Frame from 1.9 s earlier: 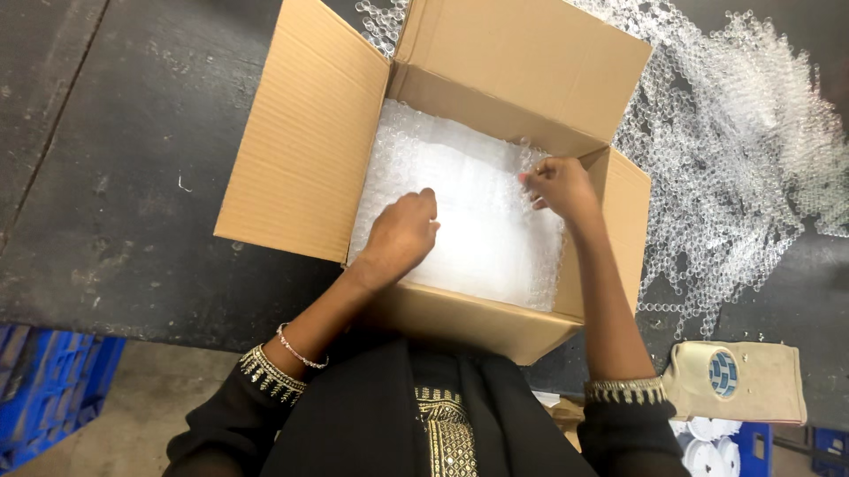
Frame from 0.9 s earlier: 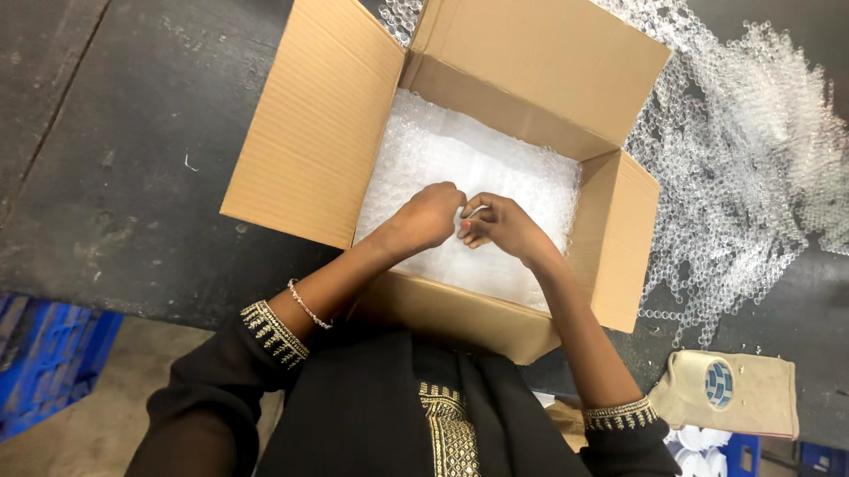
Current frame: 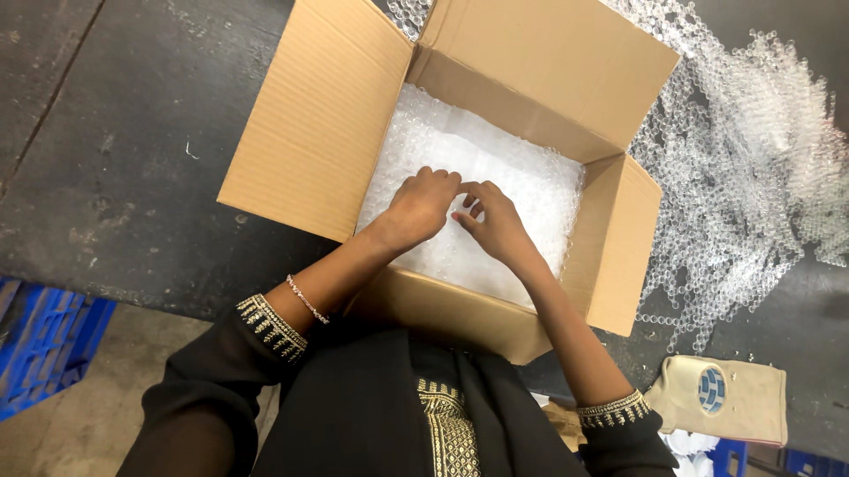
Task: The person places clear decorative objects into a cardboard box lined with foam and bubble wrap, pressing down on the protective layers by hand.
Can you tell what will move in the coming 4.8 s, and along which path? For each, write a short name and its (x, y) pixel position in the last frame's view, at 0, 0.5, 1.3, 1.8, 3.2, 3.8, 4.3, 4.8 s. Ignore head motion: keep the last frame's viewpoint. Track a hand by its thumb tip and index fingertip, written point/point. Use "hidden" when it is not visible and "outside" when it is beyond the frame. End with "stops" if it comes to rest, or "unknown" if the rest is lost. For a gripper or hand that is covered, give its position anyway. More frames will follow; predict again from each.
open cardboard box: (475, 196) (475, 196) (475, 196) (475, 196) (475, 196) (485, 212) (483, 201) (479, 197)
left hand: (438, 202)/(450, 191) (433, 202)/(442, 186) (431, 205)/(440, 202) (433, 203)/(439, 200) (421, 177)/(425, 145) (468, 188)/(470, 153) (428, 117)/(407, 60) (485, 152)/(502, 131)
right hand: (455, 220)/(455, 194) (458, 219)/(451, 197) (549, 177)/(565, 167) (548, 182)/(561, 180) (472, 128)/(476, 117) (583, 203)/(580, 202) (555, 221)/(565, 201) (559, 213)/(563, 187)

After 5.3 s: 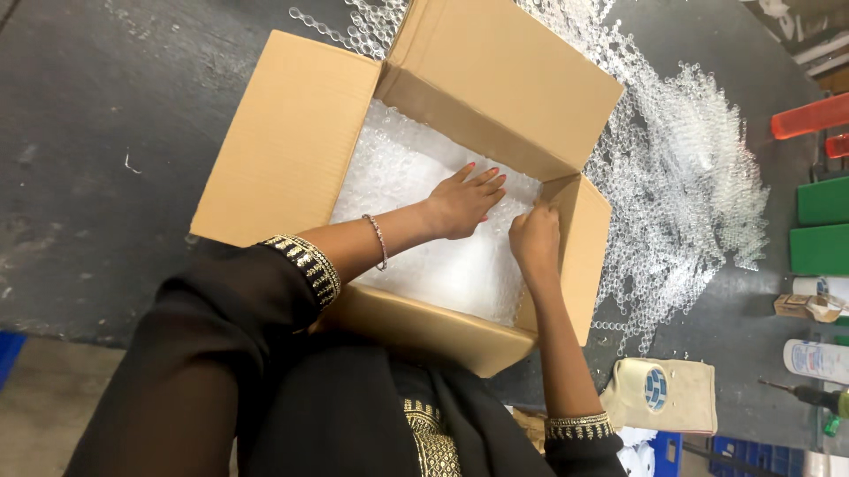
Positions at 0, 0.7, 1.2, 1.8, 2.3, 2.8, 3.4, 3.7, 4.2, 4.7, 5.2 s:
left hand: (483, 220)/(502, 190) (478, 177)/(483, 180) (506, 100)/(524, 119) (496, 84)/(516, 100) (483, 188)/(492, 181) (483, 139)/(484, 137) (493, 140)/(496, 137) (489, 212)/(503, 172) (486, 240)/(506, 196) (492, 234)/(504, 185) (504, 240)/(510, 186)
right hand: (526, 216)/(537, 204) (543, 206)/(543, 207) (501, 188)/(497, 200) (431, 160)/(429, 165) (524, 213)/(531, 204) (515, 214)/(525, 220) (439, 166)/(439, 174) (570, 202)/(559, 202) (591, 290)/(631, 300) (589, 198)/(635, 180) (547, 130)/(570, 109)

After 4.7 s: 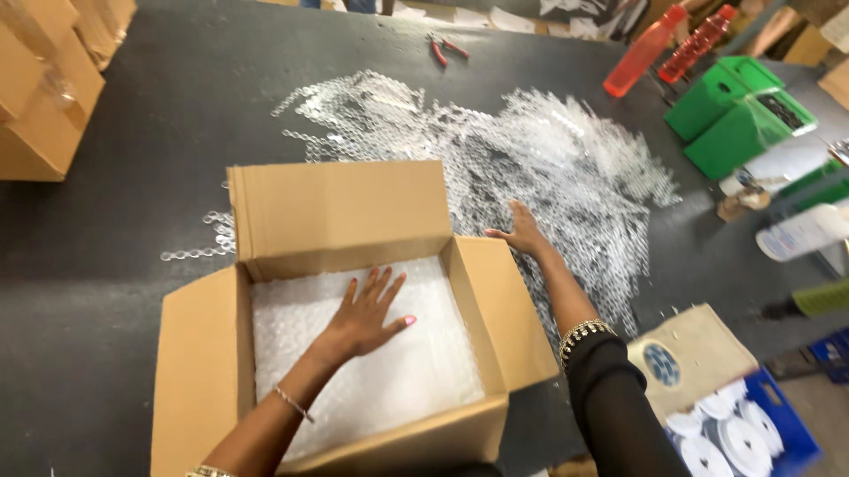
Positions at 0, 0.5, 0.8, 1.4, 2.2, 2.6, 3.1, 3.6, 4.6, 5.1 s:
bunch of clear plastic ring strips: hidden hidden hidden hidden hidden hidden (526, 192) (528, 185) (525, 193) (512, 205)
left hand: (411, 322)/(398, 275) (416, 323)/(399, 275) (414, 324)/(400, 275) (412, 326)/(399, 280) (404, 325)/(399, 288) (405, 325)/(398, 294) stops
right hand: (485, 233)/(511, 197) (422, 202)/(432, 177) (428, 207)/(443, 181) (421, 182)/(424, 177) (417, 184)/(417, 181) (434, 199)/(435, 184) (508, 185)/(512, 187) (513, 186)/(522, 178) (509, 191)/(519, 188) (499, 201)/(500, 202)

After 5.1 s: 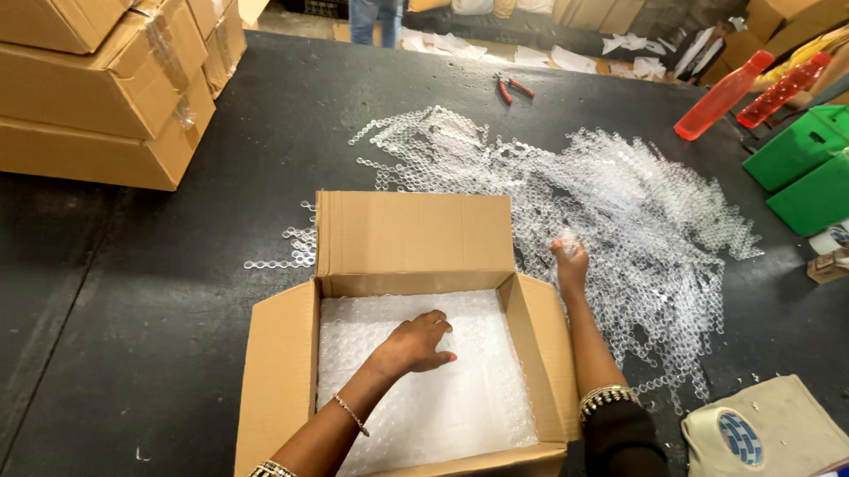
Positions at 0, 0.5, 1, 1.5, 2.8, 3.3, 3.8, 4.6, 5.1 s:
bunch of clear plastic ring strips: (569, 244) (591, 244) (463, 323) (446, 354) (411, 326) (443, 355) (434, 350) (452, 331) (454, 414)
left hand: (450, 359)/(447, 330) (458, 338)/(451, 314) (443, 311)/(461, 310) (441, 294)/(447, 315) (432, 300)/(429, 309) (464, 334)/(461, 338) (447, 309)/(451, 331) (452, 325)/(461, 319) (455, 395)/(460, 398)
right hand: (555, 239)/(557, 241) (587, 225)/(582, 229) (453, 304)/(450, 324) (443, 320)/(434, 320) (483, 295)/(462, 284) (448, 328)/(429, 302) (443, 350)/(449, 342) (459, 331)/(464, 334) (463, 410)/(469, 416)

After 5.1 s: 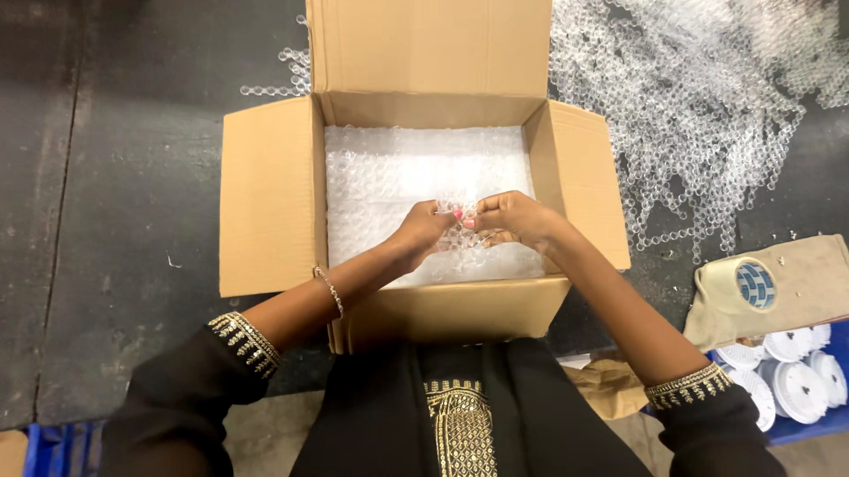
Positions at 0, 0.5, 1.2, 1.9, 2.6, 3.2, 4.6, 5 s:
bunch of clear plastic ring strips: (458, 228) (456, 232) (436, 222) hidden hidden hidden hidden hidden
left hand: (460, 212)/(465, 217) (450, 221)/(452, 217) (432, 229)/(431, 201) (426, 240)/(428, 190) (432, 235)/(441, 205) (465, 258)/(454, 211) (448, 250)/(441, 204) (395, 228)/(388, 185)
right hand: (466, 222)/(472, 229) (474, 230)/(476, 229) (497, 222)/(498, 233) (486, 229)/(498, 214) (502, 227)/(506, 217) (471, 249)/(469, 204) (476, 252)/(467, 229) (460, 260)/(445, 231)

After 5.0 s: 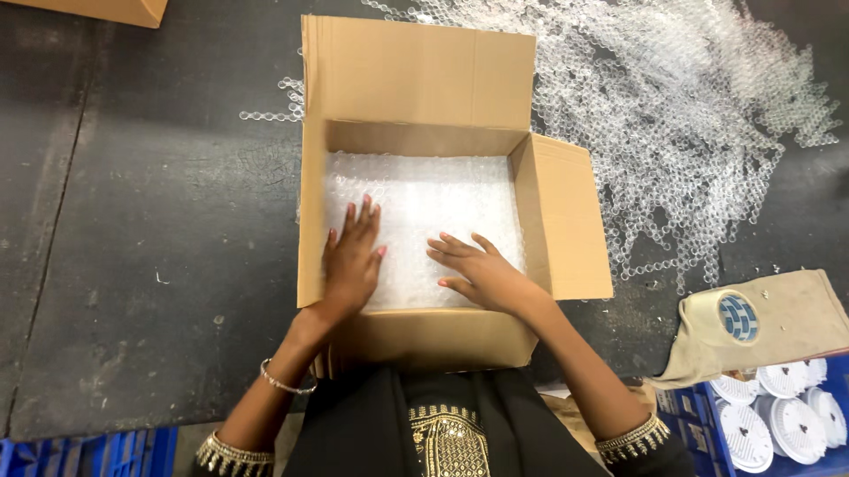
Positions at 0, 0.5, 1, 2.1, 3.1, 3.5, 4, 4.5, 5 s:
left hand: (381, 248)/(376, 206) (351, 218)/(360, 203) (349, 218)/(359, 205) (351, 222)/(359, 212) (355, 222)/(361, 210) (354, 218)/(360, 206) (357, 219)/(363, 204) stops
right hand: (443, 282)/(430, 252) (441, 282)/(430, 268) (425, 264)/(426, 256) (425, 229)/(415, 221) (404, 246)/(401, 235) (433, 214)/(431, 198) (604, 165)/(628, 151) (539, 119)/(582, 83) (543, 115)/(574, 98)

